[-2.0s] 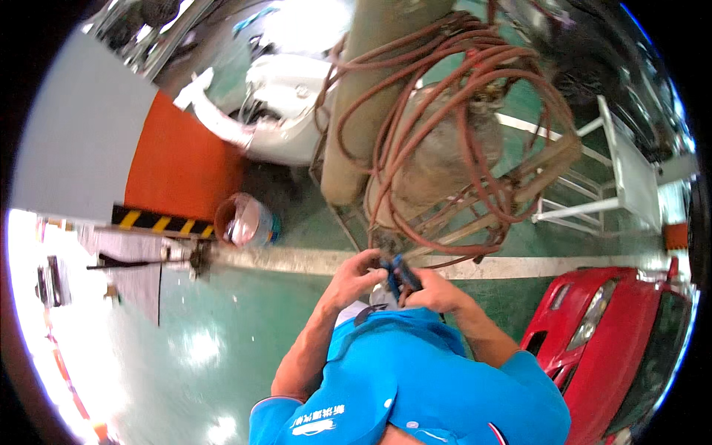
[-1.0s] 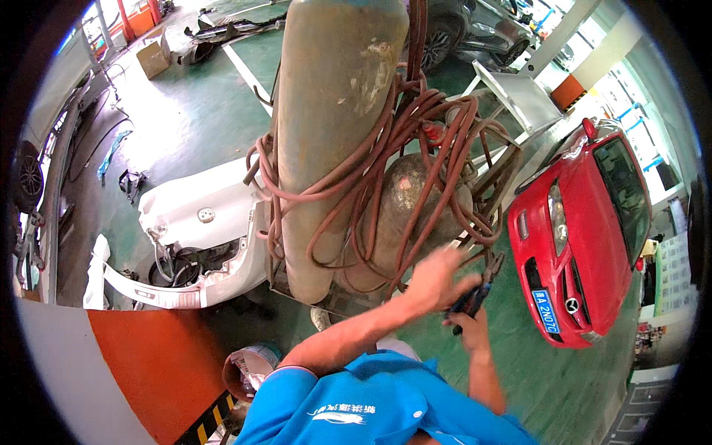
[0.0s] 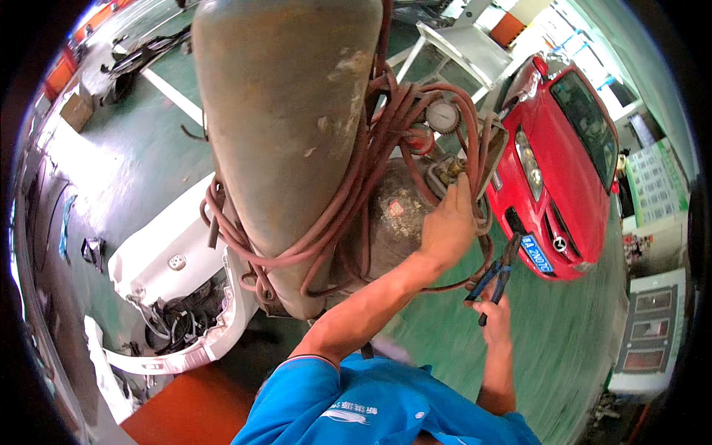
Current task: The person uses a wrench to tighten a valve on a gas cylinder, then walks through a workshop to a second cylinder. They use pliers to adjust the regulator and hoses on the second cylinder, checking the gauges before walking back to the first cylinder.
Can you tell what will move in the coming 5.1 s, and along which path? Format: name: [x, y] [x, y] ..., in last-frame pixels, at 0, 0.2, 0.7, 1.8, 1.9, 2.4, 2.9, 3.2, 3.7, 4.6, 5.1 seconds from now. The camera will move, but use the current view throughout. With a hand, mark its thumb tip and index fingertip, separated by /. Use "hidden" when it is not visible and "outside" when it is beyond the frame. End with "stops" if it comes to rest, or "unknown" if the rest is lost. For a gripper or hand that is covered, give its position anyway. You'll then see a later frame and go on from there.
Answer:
blue-handled pliers: [501, 270] [489, 273] [478, 273] [482, 278] [483, 275] [476, 269] [476, 285] [486, 289] [487, 297] [481, 281] [488, 277]
coiled red rubber gas hoses: [469, 156] [460, 164] [405, 122] [379, 96] [381, 100] [371, 100] [374, 93] [366, 87] [367, 84] [447, 164] [460, 166]
left hand: [470, 214]/[458, 175] [444, 195]/[422, 166] [402, 160]/[396, 135] [413, 102]/[411, 95] [426, 129]/[422, 110] [421, 156]/[405, 104] [406, 153]/[399, 133] [405, 156]/[394, 117] [397, 149]/[390, 121] [424, 222]/[414, 200] [444, 213]/[433, 188]
right hand: [479, 306]/[481, 277] [471, 306]/[472, 276] [465, 305]/[461, 277] [468, 308]/[465, 284] [470, 304]/[466, 281] [464, 299]/[459, 276] [465, 311]/[460, 290] [472, 314]/[468, 295] [473, 320]/[470, 301] [470, 310]/[464, 287] [471, 317]/[468, 288]

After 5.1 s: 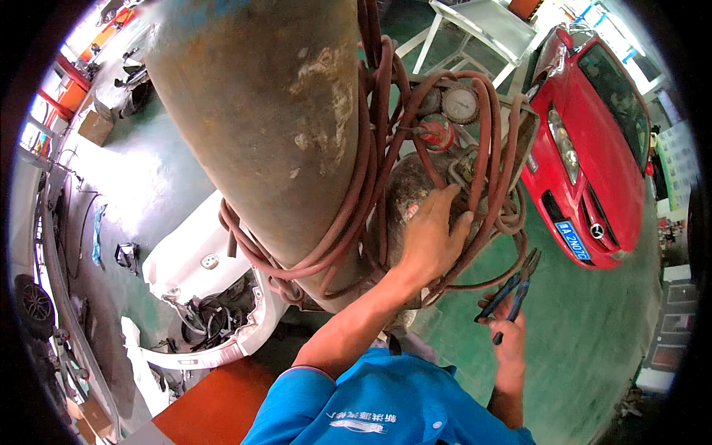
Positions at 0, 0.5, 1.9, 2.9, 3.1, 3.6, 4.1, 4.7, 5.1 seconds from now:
blue-handled pliers: [518, 280] [540, 244] [495, 187] [511, 191] [502, 188] [503, 223] [506, 229] [521, 226] [530, 214]
coiled red rubber gas hoses: [485, 161] [494, 153] [442, 152] [444, 154] [441, 149] [436, 142] stops
left hand: [468, 218]/[455, 188] [506, 200]/[478, 176] [453, 180]/[430, 166] [453, 184]/[432, 169] [452, 189]/[426, 160] [494, 219]/[528, 197] [500, 228]/[531, 206] [524, 220]/[534, 193] [530, 190]/[535, 165]
right hand: [497, 324]/[497, 291] [518, 293]/[522, 261] [493, 249]/[526, 184] [515, 248]/[530, 190] [495, 248]/[525, 192] [479, 264]/[517, 226] [487, 262]/[525, 231] [514, 264]/[540, 205] [537, 231]/[548, 176]

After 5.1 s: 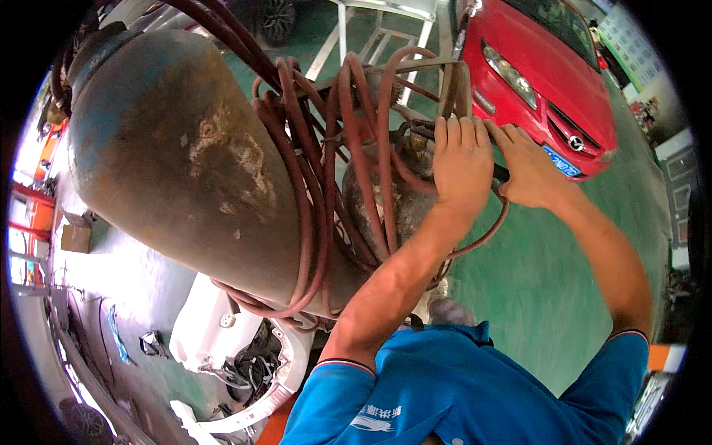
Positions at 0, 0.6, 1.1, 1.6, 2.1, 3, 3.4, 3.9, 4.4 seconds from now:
blue-handled pliers: [489, 167] [447, 134] [448, 134] [446, 130] [449, 136] [455, 150] [467, 154] [472, 135] [474, 132]
coiled red rubber gas hoses: [365, 139] [365, 139] [365, 139] [365, 139] [365, 139] [381, 136] [399, 121] [398, 121] [396, 113]
left hand: [480, 143]/[475, 117] [470, 131]/[465, 110] [468, 134]/[461, 106] [475, 128]/[465, 98] [488, 132]/[483, 88] [414, 174]/[366, 158] [443, 170]/[394, 141] [439, 170]/[392, 140] [435, 166]/[395, 135]
right hand: [505, 180]/[494, 121] [488, 142]/[470, 101] [490, 143]/[473, 109] [489, 136]/[477, 114] [474, 120]/[447, 89] [498, 205]/[484, 129] [500, 209]/[489, 135] [513, 165]/[473, 110] [508, 148]/[463, 106]

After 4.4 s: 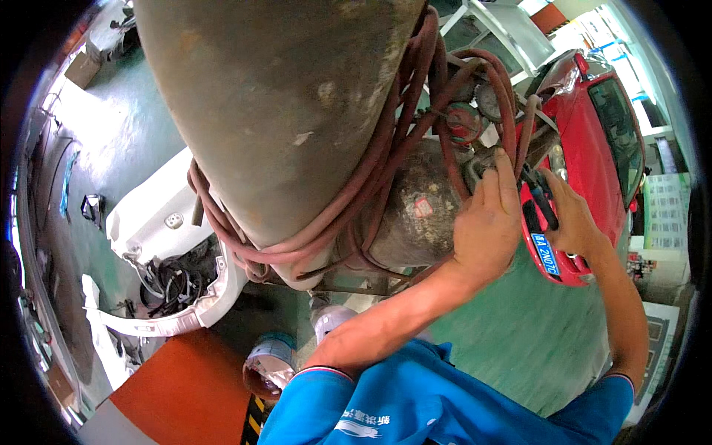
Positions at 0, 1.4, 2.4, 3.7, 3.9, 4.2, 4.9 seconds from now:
blue-handled pliers: [536, 192] [528, 173] [523, 178] [528, 175] [527, 194] [517, 197] [535, 205]
coiled red rubber gas hoses: [507, 133] [500, 142] [500, 135] [498, 139] [487, 129] [483, 127] [464, 140]
left hand: [501, 200]/[493, 150] [499, 199]/[482, 143] [496, 195]/[476, 141] [497, 194]/[474, 139] [488, 167]/[462, 115] [480, 166]/[462, 114] [530, 211]/[554, 167]
right hand: [552, 223]/[544, 167] [549, 185]/[535, 139] [547, 208]/[540, 157] [542, 195]/[536, 146] [531, 238]/[545, 184] [520, 253]/[543, 192] [525, 219]/[531, 163]

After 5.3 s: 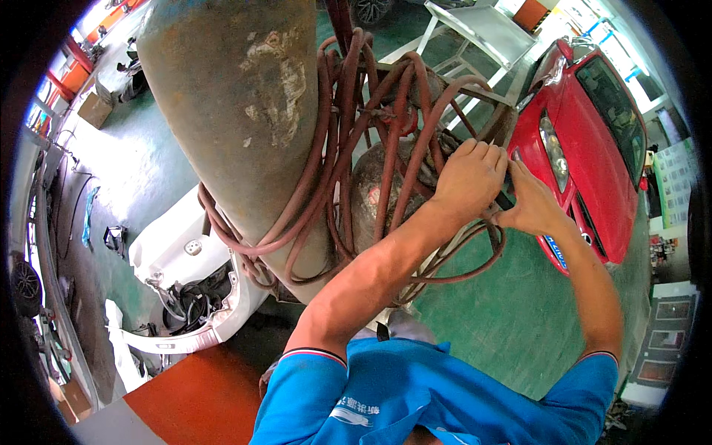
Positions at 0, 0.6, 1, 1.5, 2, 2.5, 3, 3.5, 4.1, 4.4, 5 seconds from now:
blue-handled pliers: [501, 197] [484, 209] [475, 202] [495, 172] [479, 160] [479, 162] hidden hidden [518, 47] outside hidden
left hand: [492, 186]/[499, 149] [479, 207]/[518, 185] [470, 196]/[499, 179] [505, 166]/[500, 135] [494, 152]/[493, 123] [491, 154]/[491, 130] [493, 166]/[491, 153] [517, 154]/[530, 127] [220, 75]/[180, 40] outside outside
right hand: [495, 215]/[507, 165] [478, 239]/[509, 213] [454, 234]/[501, 208] [507, 194]/[504, 145] [499, 183]/[499, 143] [501, 189]/[500, 153] [498, 199]/[498, 170] [496, 187]/[492, 151] [502, 90]/[476, 66] outside unknown

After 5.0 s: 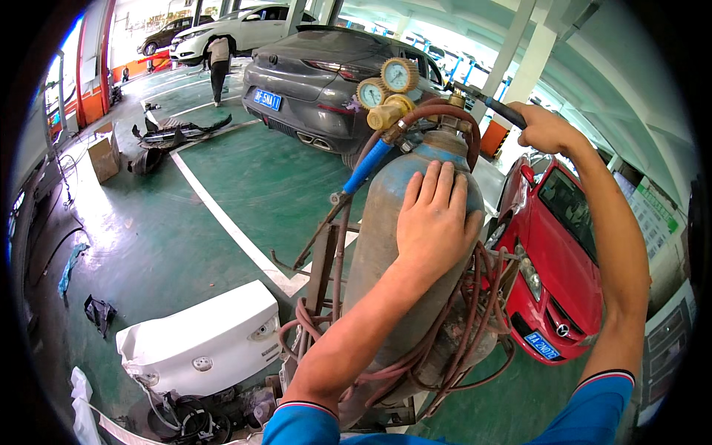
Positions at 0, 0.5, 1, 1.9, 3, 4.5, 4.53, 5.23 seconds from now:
blue-handled pliers: [496, 106] [496, 107] [497, 108] [502, 109] [500, 110] [482, 110] [481, 110] [491, 110]
left hand: [475, 213]/[462, 176] [477, 200]/[462, 168] [481, 178]/[473, 150] [478, 176]/[472, 147] [464, 157]/[447, 133] [464, 157]/[446, 138] stops
right hand: [526, 140]/[510, 116] [527, 140]/[532, 132] [528, 133]/[525, 125] [526, 135]/[525, 126] [524, 132]/[524, 126] [473, 130]/[466, 114] [473, 130]/[467, 116] [520, 142]/[515, 129]

